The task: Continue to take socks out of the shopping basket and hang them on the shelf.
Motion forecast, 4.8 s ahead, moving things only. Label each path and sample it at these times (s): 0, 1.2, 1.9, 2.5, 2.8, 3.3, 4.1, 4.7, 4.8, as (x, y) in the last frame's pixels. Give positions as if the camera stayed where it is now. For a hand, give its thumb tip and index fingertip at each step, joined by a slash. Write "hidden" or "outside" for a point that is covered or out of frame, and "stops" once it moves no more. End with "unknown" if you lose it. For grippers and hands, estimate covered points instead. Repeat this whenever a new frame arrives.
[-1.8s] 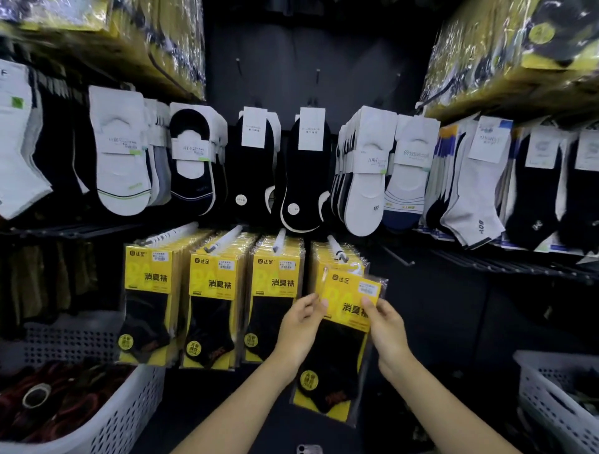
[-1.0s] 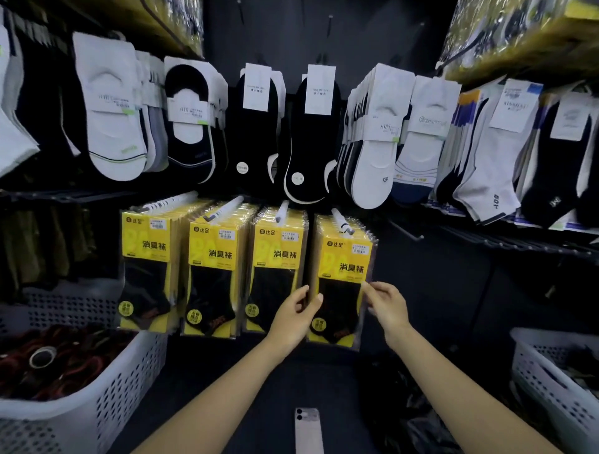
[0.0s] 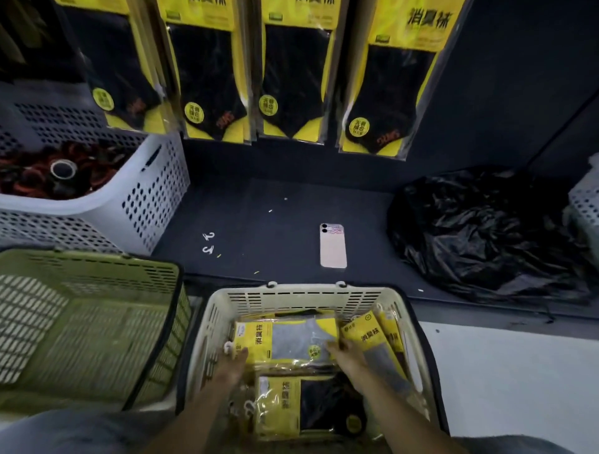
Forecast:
yellow pack of gray socks: (285, 341) (300, 370) (323, 334) (428, 129) (412, 85) (391, 44) outside stops
yellow pack of gray socks with lettering: hidden hidden hidden (271, 141) (276, 67) outside (391, 32) (460, 76) (452, 69)
left hand: (246, 347)/(230, 349) (297, 354)/(284, 321) (318, 261)/(314, 228) (254, 7)/(245, 77) outside/(244, 19) outside outside outside outside
right hand: (324, 343)/(328, 347) (301, 356)/(308, 319) (353, 264)/(369, 243) (492, 37)/(478, 33) (448, 4)/(441, 1) outside/(426, 2) outside outside outside

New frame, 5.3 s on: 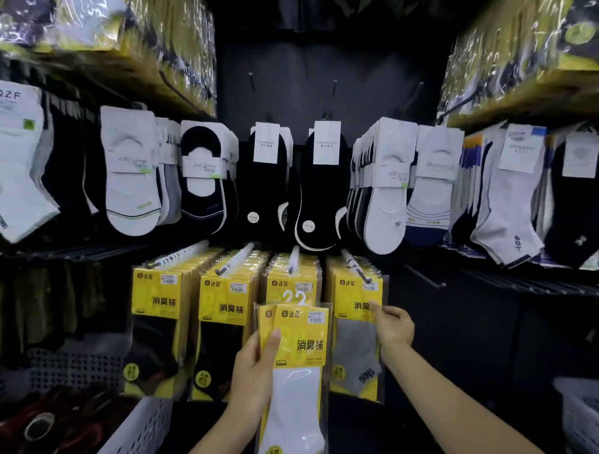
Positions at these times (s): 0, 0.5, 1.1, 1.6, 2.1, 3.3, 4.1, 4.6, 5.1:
yellow pack of gray socks with lettering: (357, 335) (338, 336) (338, 336) (338, 336) hidden hidden hidden hidden hidden
yellow pack of white socks with red logo: (295, 384) (319, 413) (392, 386) (368, 356) (354, 336) hidden hidden hidden hidden
yellow pack of black socks with red logo: hidden (286, 331) (287, 399) (288, 392) (305, 398) (362, 349) (354, 324) stops
left hand: (277, 326)/(286, 325) (306, 341)/(309, 336) (266, 330)/(279, 331) (268, 332)/(281, 335) (285, 335)/(299, 337) (343, 324)/(333, 312) outside outside outside
right hand: (371, 302)/(381, 309) (352, 336)/(341, 343) (406, 310)/(400, 313) (377, 293)/(378, 294) (377, 322)/(379, 327) (377, 298)/(375, 300) outside outside outside

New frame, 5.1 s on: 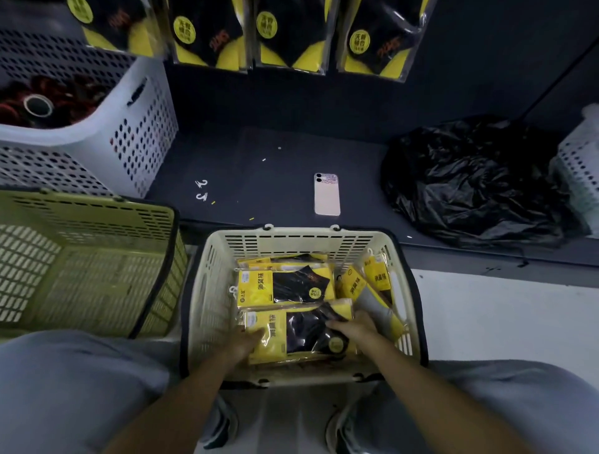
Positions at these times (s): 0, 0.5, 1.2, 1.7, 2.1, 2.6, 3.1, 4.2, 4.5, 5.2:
yellow pack of black socks with red logo: (298, 331) (299, 255) (336, 170) (387, 121) outside outside outside hidden hidden hidden
yellow pack of black socks with yellow lettering: hidden hidden (273, 134) (299, 122) (278, 17) (290, 15) (345, 51) outside outside outside
yellow pack of white socks with orange emblem: hidden hidden hidden hidden hidden hidden hidden (297, 20) (313, 38) (494, 73)
left hand: (267, 327)/(254, 329) (260, 254)/(226, 260) (316, 153)/(304, 134) (308, 36)/(319, 48) outside outside outside outside outside outside
right hand: (325, 324)/(336, 324) (327, 247)/(342, 248) (357, 138)/(368, 120) (413, 62)/(402, 70) outside outside outside outside outside outside

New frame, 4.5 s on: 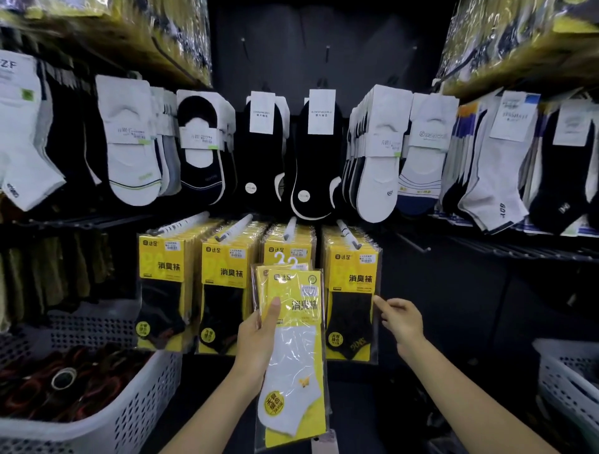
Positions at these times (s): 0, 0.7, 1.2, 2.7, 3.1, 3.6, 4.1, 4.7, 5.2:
yellow pack of white socks with orange emblem: (292, 356) (419, 366) (429, 322) (401, 293) (401, 293) hidden hidden hidden hidden
yellow pack of plain black socks: hidden (343, 337) (332, 329) (426, 334) (414, 324) (397, 297) (403, 290) stops
left hand: (277, 297)/(285, 300) (347, 292)/(356, 299) (336, 281)/(342, 282) (411, 291)/(410, 284) (396, 288)/(390, 283) (382, 314)/(372, 301) outside outside outside
right hand: (375, 297)/(382, 302) (441, 307)/(435, 306) (436, 269)/(432, 268) (455, 279)/(448, 278) (433, 274)/(430, 273) (424, 310)/(431, 306) outside outside outside

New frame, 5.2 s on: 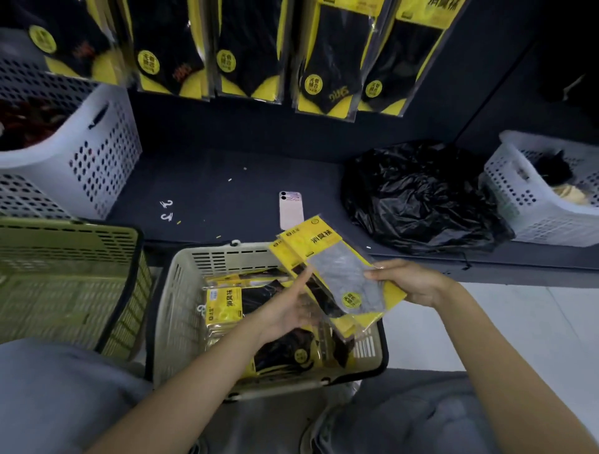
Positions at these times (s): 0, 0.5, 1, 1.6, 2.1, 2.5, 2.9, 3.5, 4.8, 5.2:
yellow pack of plain gray socks: (342, 271) (368, 216) (451, 118) (432, 118) (411, 109) (357, 116) (398, 81) (452, 31) outside outside
yellow pack of black socks: (314, 288) (306, 189) (327, 106) (325, 64) (295, 60) (273, 59) (289, 58) (325, 52) (415, 96) (425, 68)
left hand: (316, 269)/(326, 278) (337, 203)/(318, 191) (320, 38)/(316, 65) (349, 89)/(329, 78) (329, 94)/(306, 87) (309, 88)/(288, 85) (316, 31)/(307, 44) outside/(298, 43) outside outside/(331, 2)
right hand: (361, 275)/(355, 279) (363, 181)/(359, 172) (450, 84)/(436, 82) (442, 38)/(439, 20) (379, 59)/(388, 53) (360, 57)/(363, 58) (379, 87)/(364, 82) outside (482, 18)/(470, 17) outside

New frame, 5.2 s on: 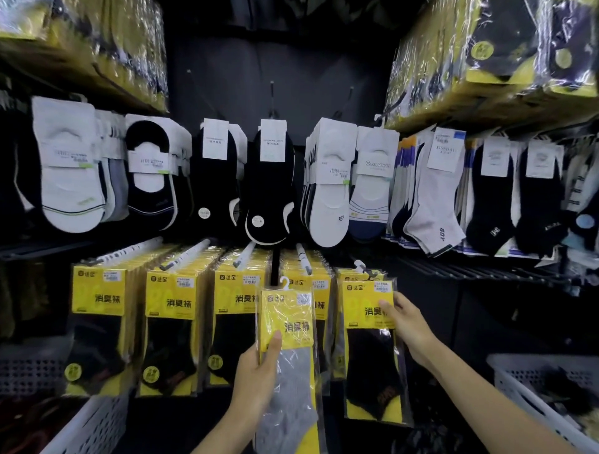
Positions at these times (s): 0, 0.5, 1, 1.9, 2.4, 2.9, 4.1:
yellow pack of black socks: (373, 351) (361, 327) (365, 289) hidden hidden hidden hidden
yellow pack of light gray socks: (288, 373) (289, 387) (346, 390) (366, 331) (370, 314) stops
left hand: (276, 331)/(286, 334) (276, 341)/(287, 348) (341, 341)/(344, 341) (339, 337)/(343, 334) outside outside outside
right hand: (380, 299)/(375, 293) (386, 313)/(394, 321) (364, 337)/(355, 337) (385, 316)/(390, 319) outside outside outside

